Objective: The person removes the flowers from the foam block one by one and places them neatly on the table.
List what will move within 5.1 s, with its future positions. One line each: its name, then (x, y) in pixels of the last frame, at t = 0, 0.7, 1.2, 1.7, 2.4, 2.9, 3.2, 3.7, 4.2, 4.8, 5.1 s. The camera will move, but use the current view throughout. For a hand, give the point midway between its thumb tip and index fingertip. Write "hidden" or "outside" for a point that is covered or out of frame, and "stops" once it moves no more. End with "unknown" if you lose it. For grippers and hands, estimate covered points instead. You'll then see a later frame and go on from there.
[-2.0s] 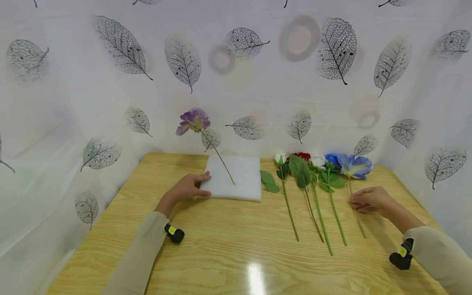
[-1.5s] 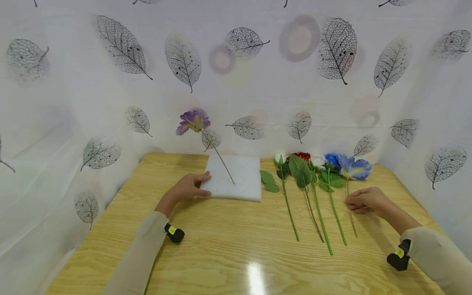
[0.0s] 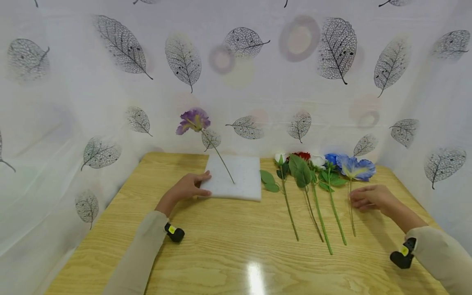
right hand: (349, 195) (331, 171) (280, 162) (246, 160) (225, 159) (224, 165) (223, 167) stops

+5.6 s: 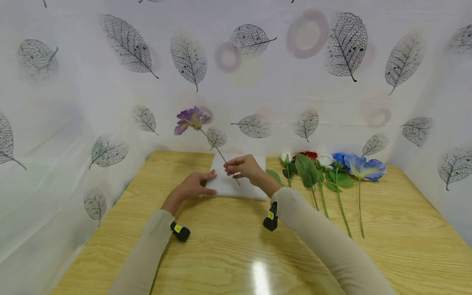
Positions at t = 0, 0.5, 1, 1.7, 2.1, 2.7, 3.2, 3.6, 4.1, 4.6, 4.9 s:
purple artificial flower: (201, 129) (208, 125) (224, 126) (258, 133) (289, 134) (339, 133) (366, 140) (381, 150) (385, 161) (383, 168) (380, 172)
right hand: (225, 166) (227, 168) (239, 173) (270, 180) (299, 182) (340, 184) (367, 191) (379, 199) (387, 205) (388, 208) (385, 210)

